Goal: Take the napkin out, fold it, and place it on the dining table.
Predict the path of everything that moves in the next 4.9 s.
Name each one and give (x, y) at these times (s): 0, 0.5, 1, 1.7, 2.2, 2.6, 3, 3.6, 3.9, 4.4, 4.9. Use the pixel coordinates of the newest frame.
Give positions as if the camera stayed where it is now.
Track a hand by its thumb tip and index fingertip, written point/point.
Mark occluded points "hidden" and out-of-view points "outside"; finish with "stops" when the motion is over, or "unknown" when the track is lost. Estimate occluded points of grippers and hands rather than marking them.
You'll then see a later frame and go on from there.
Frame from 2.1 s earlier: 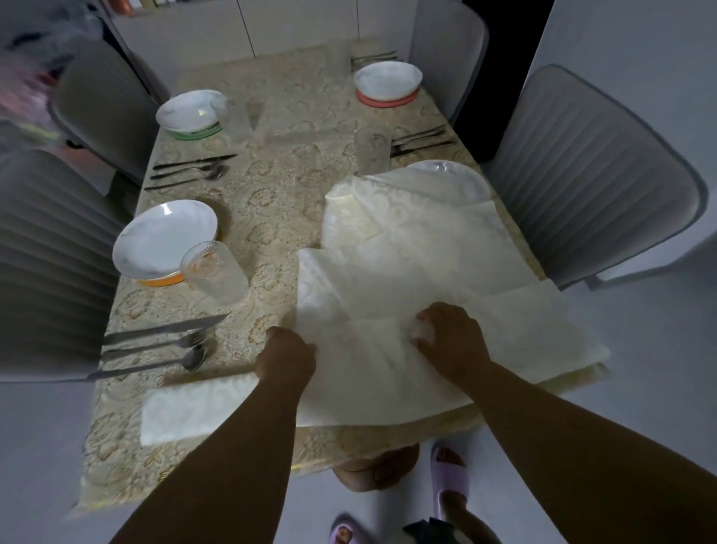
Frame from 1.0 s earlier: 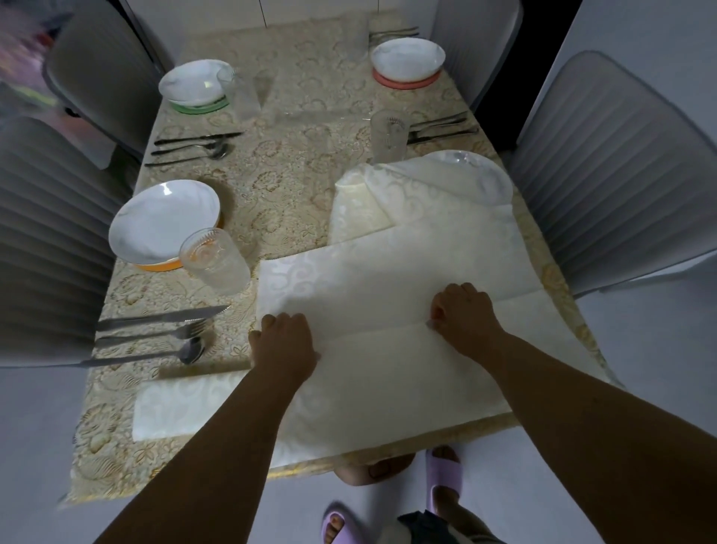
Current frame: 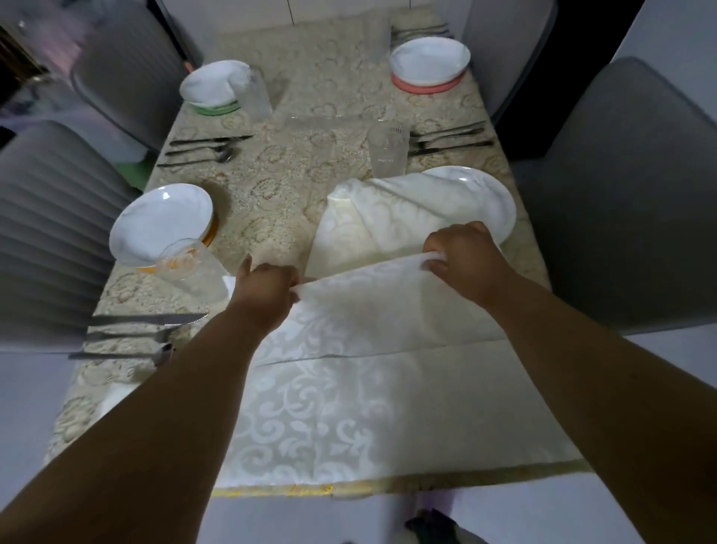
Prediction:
cream patterned cloth napkin: (381, 359) (378, 420) (377, 421) (375, 435) (385, 418) (381, 419) (382, 419) (388, 420) (397, 419) (396, 419) (417, 437)
left hand: (296, 288)/(295, 287) (265, 398)/(272, 401) (252, 479)/(256, 488) (285, 476)/(276, 454) (397, 425)/(380, 369) (379, 418)/(371, 372) (349, 409)/(337, 361) (311, 418)/(296, 368) (260, 439)/(243, 412) (229, 446)/(216, 454) (319, 414)/(312, 429)
right hand: (420, 255)/(428, 253) (463, 373)/(470, 380) (495, 453)/(491, 449) (488, 482)/(477, 449) (426, 403)/(431, 356) (375, 406)/(382, 376) (451, 386)/(461, 342) (331, 422)/(360, 375) (312, 437)/(341, 380) (312, 442)/(336, 375) (360, 386)/(345, 390)

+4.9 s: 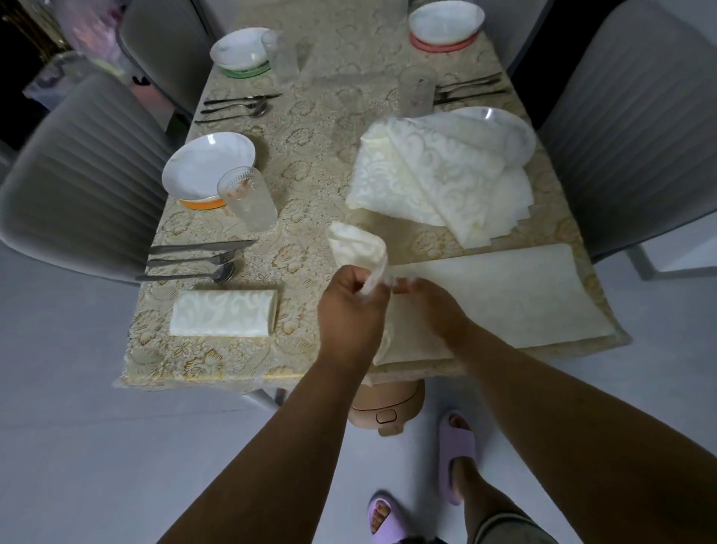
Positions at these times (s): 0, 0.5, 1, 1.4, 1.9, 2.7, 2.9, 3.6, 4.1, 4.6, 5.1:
cream patterned cloth napkin: (465, 303) (487, 299) (482, 302) (482, 302) (486, 304) (498, 306) (505, 309) (450, 205) (389, 224) (389, 279) (389, 279)
left hand: (386, 276)/(380, 287) (474, 299)/(469, 307) (451, 304)/(442, 279) (438, 259)/(426, 242) (437, 288)/(419, 284) (486, 263)/(481, 241) (519, 257)/(504, 235) (437, 162)/(408, 173) (365, 265)/(360, 235) (358, 298)/(337, 317) (356, 291)/(343, 315)
right hand: (410, 275)/(392, 289) (456, 281)/(463, 292) (487, 272)/(500, 272) (503, 267)/(513, 270) (525, 262)/(536, 263) (554, 264)/(567, 267) (551, 265)/(567, 267) (483, 185)/(472, 186) (434, 219)/(431, 223) (429, 279)/(450, 300) (437, 278)/(451, 300)

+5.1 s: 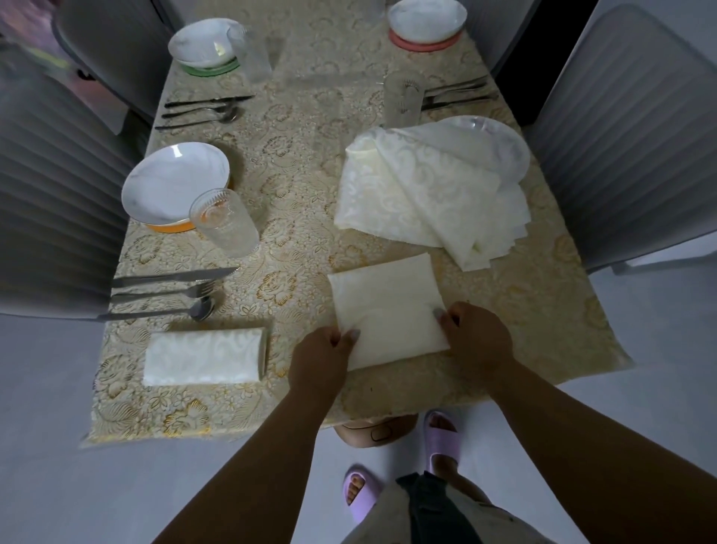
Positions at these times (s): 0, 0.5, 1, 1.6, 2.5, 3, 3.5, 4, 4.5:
cream patterned cloth napkin: (388, 311) (387, 310) (387, 307) (386, 306) (383, 283) (390, 281) (379, 281) (378, 285) (390, 299)
left hand: (353, 326)/(341, 354) (352, 324)/(337, 344) (401, 366)/(388, 324) (389, 359)/(370, 316) (340, 284)/(334, 296) (390, 301)/(377, 271) (384, 295)/(369, 274) (362, 269)/(355, 262) (384, 297)/(374, 284)
right hand: (438, 308)/(454, 330) (436, 304)/(449, 322) (437, 303)/(452, 322) (400, 346)/(407, 307) (421, 271)/(443, 289) (421, 268)/(432, 278) (382, 275)/(384, 253) (386, 278)/(394, 265) (386, 279)/(391, 274)

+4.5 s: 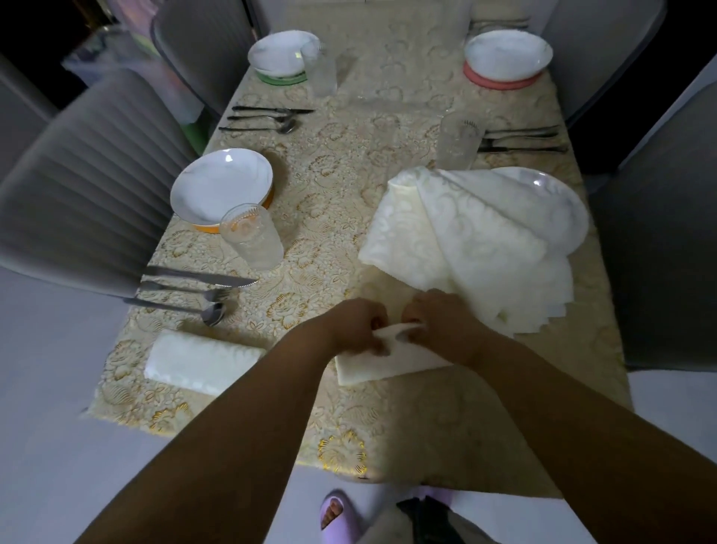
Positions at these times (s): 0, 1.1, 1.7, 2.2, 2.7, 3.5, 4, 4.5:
cream patterned cloth napkin: (392, 354) (206, 363) (219, 366) (197, 365) (216, 363) stops
cream patterned cloth napkin: (487, 238) (487, 238) (487, 238) (487, 238) (487, 238) (487, 238) (486, 223) (485, 214)
left hand: (388, 349)/(380, 332) (169, 328)/(161, 324) (176, 338)/(177, 330) (162, 315)/(160, 307) (207, 287)/(208, 314) (458, 274)/(450, 281) (509, 250)/(494, 248) (507, 241)/(492, 244)
right hand: (394, 331)/(402, 325) (216, 335)/(237, 331) (236, 340)/(259, 335) (215, 346)/(244, 340) (243, 317)/(270, 314) (510, 262)/(525, 272) (514, 226)/(508, 252) (547, 211)/(506, 229)

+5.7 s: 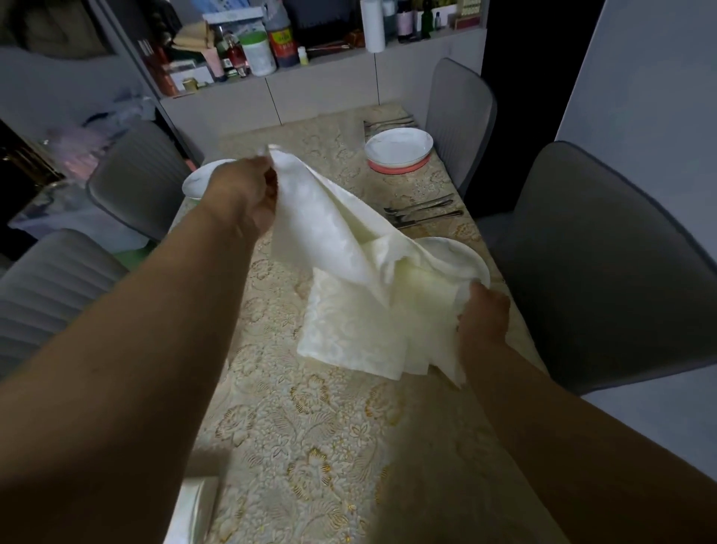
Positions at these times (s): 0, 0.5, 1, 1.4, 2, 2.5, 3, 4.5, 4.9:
cream patterned cloth napkin: (353, 241) (338, 232) (318, 219) (324, 275) (345, 321) (395, 388) (410, 456) (354, 259) (338, 253)
right hand: (471, 285)/(469, 289) (411, 255)/(399, 275) (397, 245)/(368, 270) (385, 304)/(354, 341) (421, 272)/(405, 273) (553, 390)/(544, 392) (627, 464)/(638, 465) (509, 186)/(517, 177) (533, 176)/(534, 182)

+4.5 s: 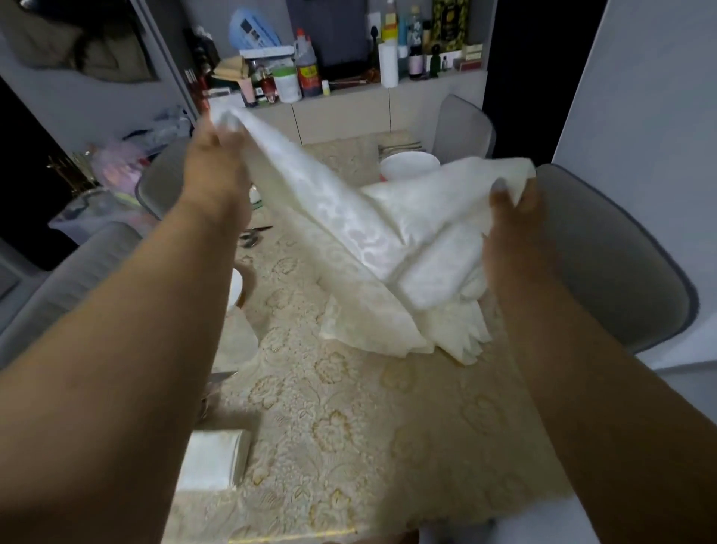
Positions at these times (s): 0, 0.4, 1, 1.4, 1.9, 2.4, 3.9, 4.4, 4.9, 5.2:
cream patterned cloth napkin: (381, 241) (372, 231) (394, 399) (393, 418) (403, 418) (402, 407) (411, 407) (398, 403) (399, 401) (398, 376)
left hand: (233, 131)/(240, 122) (205, 130)/(218, 133) (258, 440)/(261, 449) (270, 493)/(269, 482) (290, 477)/(270, 456) (438, 428)/(428, 399) (369, 416)/(355, 393) (330, 379)/(317, 372) (353, 385)/(361, 370) (307, 331)/(290, 325)
right hand: (503, 179)/(509, 176) (518, 168)/(519, 174) (593, 347)/(605, 344) (512, 361)/(527, 342) (511, 393)/(545, 383) (542, 409)/(544, 404) (471, 376)/(471, 365) (411, 323)/(402, 296) (420, 310)/(424, 307) (451, 278)/(457, 273)

